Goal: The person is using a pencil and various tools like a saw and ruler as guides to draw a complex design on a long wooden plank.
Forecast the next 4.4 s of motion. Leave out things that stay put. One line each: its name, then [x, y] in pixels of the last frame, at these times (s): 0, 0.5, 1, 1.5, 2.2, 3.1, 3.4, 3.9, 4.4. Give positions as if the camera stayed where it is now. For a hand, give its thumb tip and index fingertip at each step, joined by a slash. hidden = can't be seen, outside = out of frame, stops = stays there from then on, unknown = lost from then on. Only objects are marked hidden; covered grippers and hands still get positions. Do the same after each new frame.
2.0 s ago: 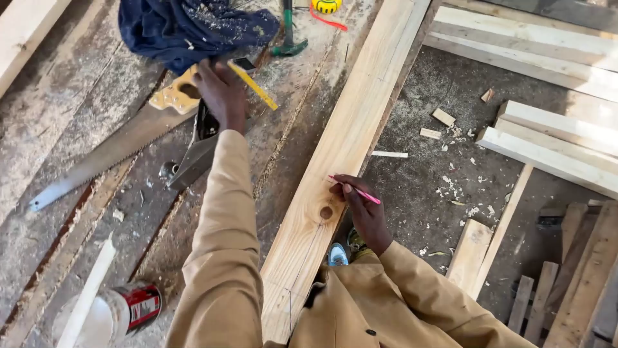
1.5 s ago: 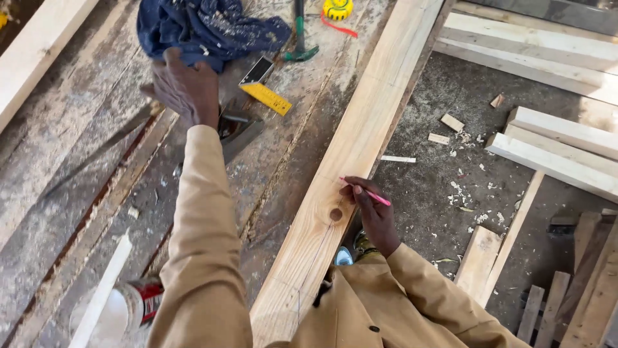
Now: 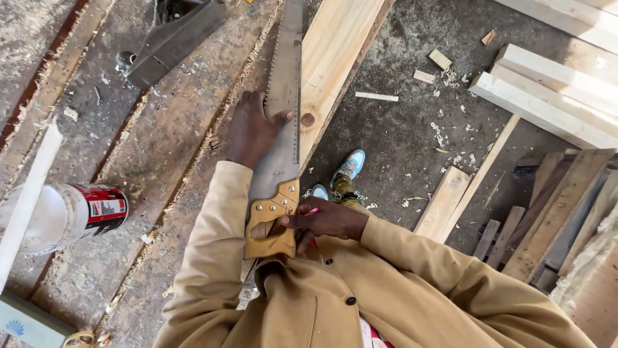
pink striped pencil: [309, 213] [307, 209] [304, 208] [299, 208] [292, 208] [323, 81] [316, 85] [310, 120] [316, 125]
right hand: [280, 222]/[288, 237] [281, 221]/[288, 238] [281, 220]/[287, 237] [275, 221]/[280, 236] [267, 219]/[278, 244] [306, 80]/[305, 85] [302, 80]/[300, 85] [296, 121]/[293, 127] [303, 124]/[299, 131]

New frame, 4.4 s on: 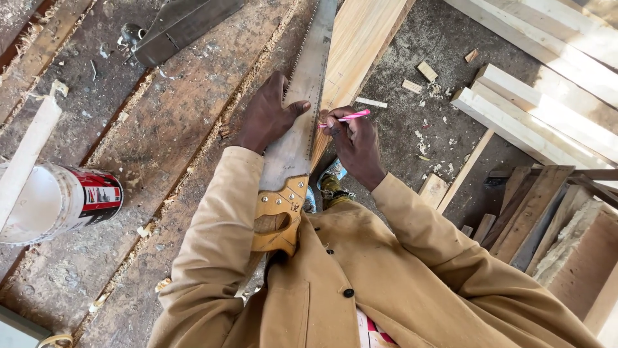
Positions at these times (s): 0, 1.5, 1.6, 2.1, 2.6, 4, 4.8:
hand saw with wooden handle: [297, 131] [278, 116] [263, 109] [147, 9] [196, 26] outside outside
pink striped pencil: [346, 118] [381, 104] [399, 124] [417, 123] [441, 16] outside outside
left hand: [308, 106]/[287, 91] [271, 84]/[260, 82] [250, 65]/[244, 66] outside [170, 25]/[180, 47] outside outside
right hand: [332, 117]/[327, 123] [365, 97]/[359, 97] [386, 118]/[377, 117] [404, 119]/[392, 127] [425, 11]/[412, 14] outside outside

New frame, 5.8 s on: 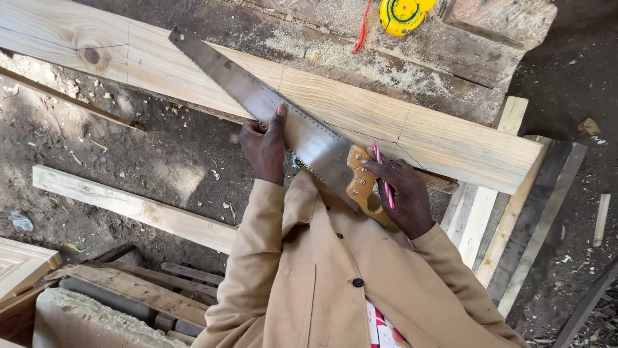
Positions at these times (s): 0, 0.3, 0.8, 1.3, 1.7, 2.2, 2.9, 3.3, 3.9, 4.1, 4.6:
pink striped pencil: [384, 176] [384, 176] [383, 176] [383, 177] [381, 178] [383, 175] [320, 101] [313, 96] [300, 95] [301, 106] [306, 98]
right hand: [382, 178]/[362, 165] [381, 176]/[360, 163] [381, 176]/[361, 165] [384, 177]/[363, 167] [382, 179]/[361, 166] [378, 181]/[357, 164] [304, 96]/[297, 90] [300, 95]/[290, 88] [290, 94]/[278, 92] [291, 105]/[281, 104] [290, 101]/[287, 101]

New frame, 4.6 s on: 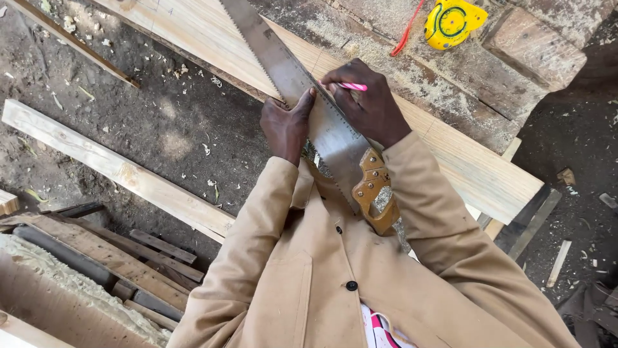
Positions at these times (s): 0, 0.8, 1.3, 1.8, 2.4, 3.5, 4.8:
hand saw with wooden handle: [314, 111] [316, 110] [317, 111] [300, 126] [262, 82] [242, 62] [245, 63]
pink striped pencil: [346, 86] [363, 94] [355, 83] [400, 153] [379, 137] [369, 124] [370, 124]
left hand: [313, 87]/[288, 111] [312, 89]/[289, 110] [312, 90]/[289, 112] [274, 103]/[268, 125] [226, 56]/[228, 85] [212, 29]/[165, 1] [218, 21]/[184, 2]
right hand: [331, 85]/[325, 85] [349, 95]/[345, 98] [341, 85]/[334, 87] [387, 148]/[382, 137] [366, 133]/[365, 119] [359, 116]/[359, 108] [359, 118]/[360, 110]

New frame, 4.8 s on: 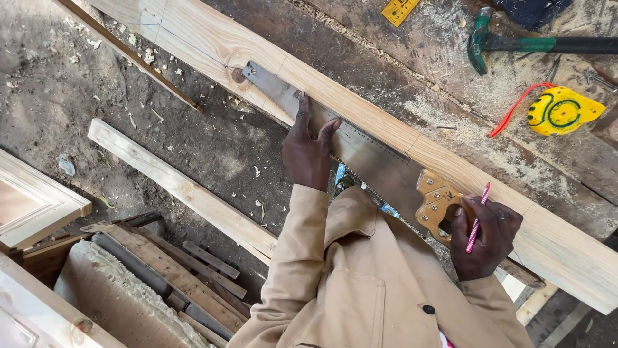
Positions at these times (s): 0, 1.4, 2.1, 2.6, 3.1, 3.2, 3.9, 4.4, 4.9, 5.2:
hand saw with wooden handle: [355, 151] [354, 149] [352, 143] [354, 144] [355, 142] [355, 142] [344, 141] [339, 141] [339, 143] [344, 143]
pink striped pencil: [478, 217] [480, 216] [484, 216] [488, 216] [489, 213] [490, 213] [408, 104] [300, 55] [309, 67] [359, 92]
left hand: [338, 117]/[304, 94] [304, 75]/[257, 85] [327, 110]/[262, 81] [330, 106]/[267, 81] [350, 128]/[283, 85] [351, 127]/[281, 85] [353, 128]/[278, 80] [349, 132]/[276, 86] stops
right hand: [465, 209]/[467, 201] [466, 208]/[468, 201] [469, 207]/[471, 200] [472, 205]/[474, 198] [473, 203]/[474, 196] [471, 203]/[474, 195] [386, 88]/[371, 94] [284, 62]/[282, 62] [290, 75]/[292, 77] [342, 99]/[338, 101]

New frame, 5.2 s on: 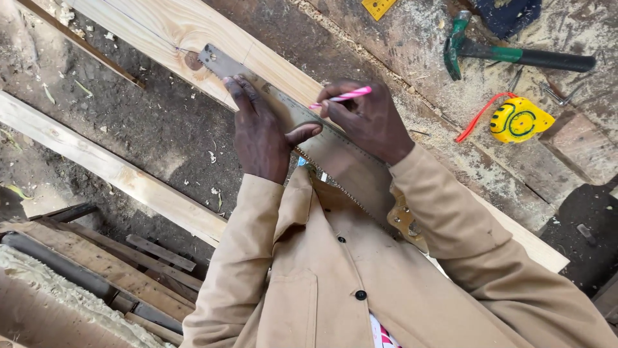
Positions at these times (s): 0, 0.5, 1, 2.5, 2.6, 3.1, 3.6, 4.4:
pink striped pencil: [341, 98] [401, 138] [412, 163] [320, 103] [301, 89] [267, 74] [277, 89] [409, 176]
left hand: [322, 130]/[240, 78] [326, 128]/[242, 77] [331, 128]/[243, 78] [322, 131]/[247, 78] [320, 133]/[243, 78] [325, 130]/[241, 77] [315, 134]/[245, 78] [326, 135]/[253, 91]
right hand: [322, 105]/[317, 106] [384, 142]/[376, 144] [401, 162]/[388, 158] [310, 109]/[316, 112] [288, 97]/[295, 99] [251, 80]/[245, 71] [258, 92]/[255, 85] [395, 173]/[384, 171]

